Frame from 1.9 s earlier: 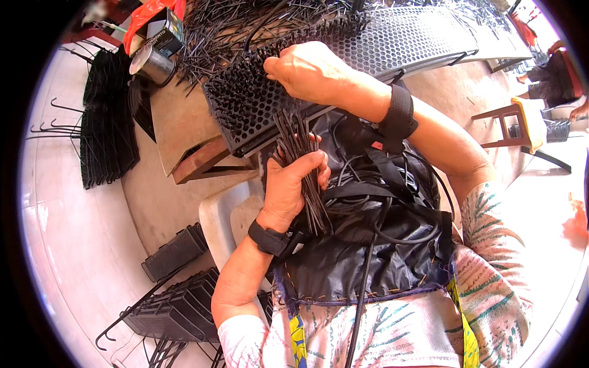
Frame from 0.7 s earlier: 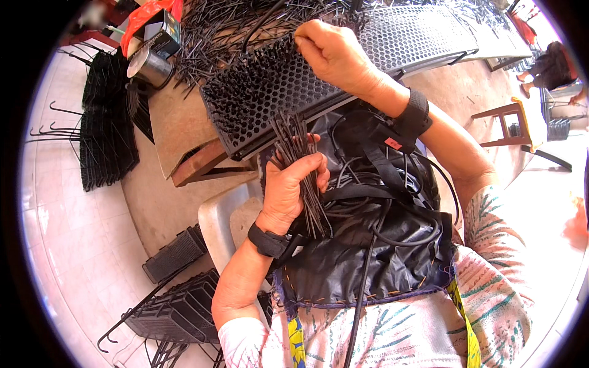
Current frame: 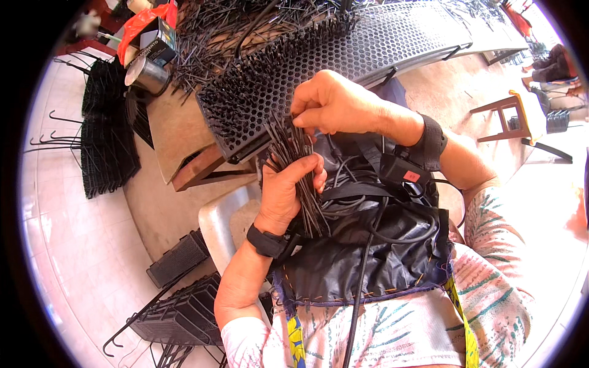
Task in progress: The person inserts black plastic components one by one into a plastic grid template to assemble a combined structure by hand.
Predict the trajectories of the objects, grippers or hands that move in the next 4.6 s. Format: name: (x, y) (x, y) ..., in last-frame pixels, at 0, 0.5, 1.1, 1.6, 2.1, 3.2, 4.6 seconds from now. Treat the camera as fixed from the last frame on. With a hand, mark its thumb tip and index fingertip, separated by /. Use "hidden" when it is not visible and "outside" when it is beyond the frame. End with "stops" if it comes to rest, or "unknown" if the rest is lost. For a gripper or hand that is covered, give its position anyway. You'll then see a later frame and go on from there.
thin black plastic stick: (300, 143) (283, 40) (270, 47) hidden hidden hidden hidden
thin black plastic stick: hidden (271, 77) (271, 77) (275, 79) (303, 122) hidden hidden
right hand: (298, 122)/(298, 119) (295, 38)/(301, 33) (283, 43)/(286, 36) (289, 84)/(286, 71) (329, 113)/(319, 116) (324, 160)/(318, 145) (290, 45)/(294, 31)

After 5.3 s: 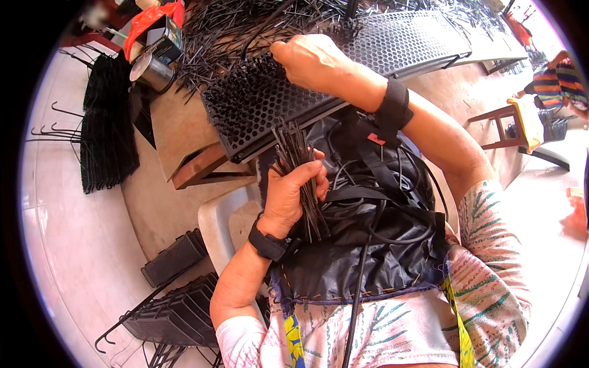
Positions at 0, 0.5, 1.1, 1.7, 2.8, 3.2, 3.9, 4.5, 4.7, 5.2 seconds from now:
thin black plastic stick: hidden hidden (310, 58) (304, 46) hidden hidden hidden hidden hidden hidden
thin black plastic stick: hidden hidden hidden hidden hidden (306, 145) (277, 53) hidden hidden hidden
thin black plastic stick: hidden hidden hidden hidden hidden hidden hidden hidden (299, 141) (301, 127)
right hand: (287, 60)/(282, 54) (292, 121)/(289, 108) (318, 53)/(315, 47) (314, 44)/(313, 34) (295, 112)/(292, 99) (303, 116)/(304, 116) (285, 49)/(288, 38) (289, 126)/(292, 124) (297, 116)/(299, 118) (304, 92)/(301, 93)

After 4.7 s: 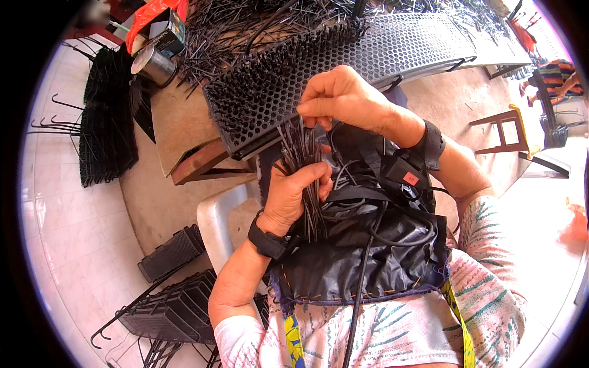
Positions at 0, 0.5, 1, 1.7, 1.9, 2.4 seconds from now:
thin black plastic stick: (303, 140) (306, 126) (299, 57) hidden hidden hidden
thin black plastic stick: hidden hidden hidden hidden (303, 150) (310, 132)
right hand: (301, 114)/(303, 116) (309, 90)/(307, 91) (307, 51)/(307, 46) (297, 126)/(294, 121) (304, 126)/(298, 122) (309, 107)/(306, 105)

